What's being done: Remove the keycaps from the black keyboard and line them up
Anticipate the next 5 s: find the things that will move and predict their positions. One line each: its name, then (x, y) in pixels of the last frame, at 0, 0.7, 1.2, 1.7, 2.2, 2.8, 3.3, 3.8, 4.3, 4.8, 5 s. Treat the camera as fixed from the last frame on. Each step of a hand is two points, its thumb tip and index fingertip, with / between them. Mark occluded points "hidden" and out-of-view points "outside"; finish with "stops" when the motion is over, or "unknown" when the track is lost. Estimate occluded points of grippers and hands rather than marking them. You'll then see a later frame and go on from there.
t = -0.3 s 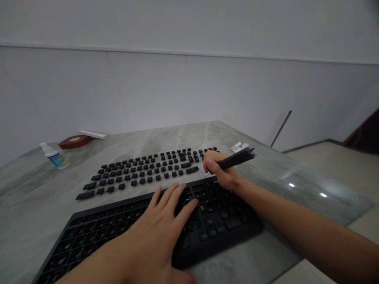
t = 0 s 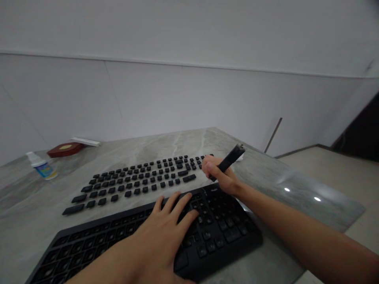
black-handled prying tool: (227, 162) (230, 202) (203, 245) (203, 250) (197, 246) (208, 242) (199, 235) (203, 238) (229, 216) (184, 239) (178, 230)
black keyboard: (155, 241) (151, 242) (122, 251) (122, 248) stops
small black keycap: (207, 235) (207, 235) hidden hidden hidden hidden hidden hidden hidden (165, 209) (167, 208)
left hand: outside/(199, 212) outside/(186, 221) (172, 244)/(170, 236) (169, 232)/(170, 238) (169, 226)/(174, 232) (169, 228)/(175, 232) (173, 240)/(178, 238) (176, 238)/(182, 242) (165, 221)/(176, 201) (167, 212)/(168, 214) (166, 210)/(170, 211)
right hand: (208, 163)/(212, 178) (207, 223)/(214, 221) (171, 243)/(181, 231) (184, 238)/(193, 240) (182, 236)/(196, 236) (185, 232)/(196, 233) (184, 232)/(196, 237) (185, 226)/(191, 238) (196, 192)/(187, 196) (174, 213)/(166, 207) (176, 209)/(169, 208)

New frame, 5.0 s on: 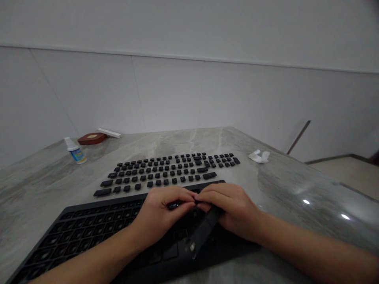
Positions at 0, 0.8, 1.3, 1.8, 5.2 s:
black-handled prying tool: (207, 226) (224, 168) (225, 165) (216, 171) (251, 164)
small black keycap: (196, 202) hidden hidden hidden (223, 173)
left hand: (192, 204)/(197, 206) (185, 196)/(193, 200) (183, 195)/(190, 200) (180, 195)/(188, 202) unknown
right hand: (204, 204)/(196, 202) (224, 174)/(223, 173) (220, 169)/(218, 169) (213, 177)/(210, 173) (230, 155)/(233, 169)

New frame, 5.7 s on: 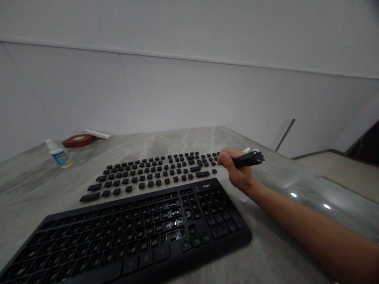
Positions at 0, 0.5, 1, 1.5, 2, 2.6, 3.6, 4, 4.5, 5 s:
black-handled prying tool: (245, 160) (235, 192) (220, 212) (247, 230) (250, 238) (250, 239) (247, 244) (246, 240) (226, 214) (216, 204)
right hand: (222, 154)/(221, 167) (216, 203)/(203, 208) (200, 222)/(198, 218) (222, 225)/(231, 218) (224, 228)/(234, 222) (224, 226)/(234, 221) (226, 229)/(234, 232) (222, 228)/(234, 222) (218, 219)/(231, 215) (219, 217)/(228, 221)

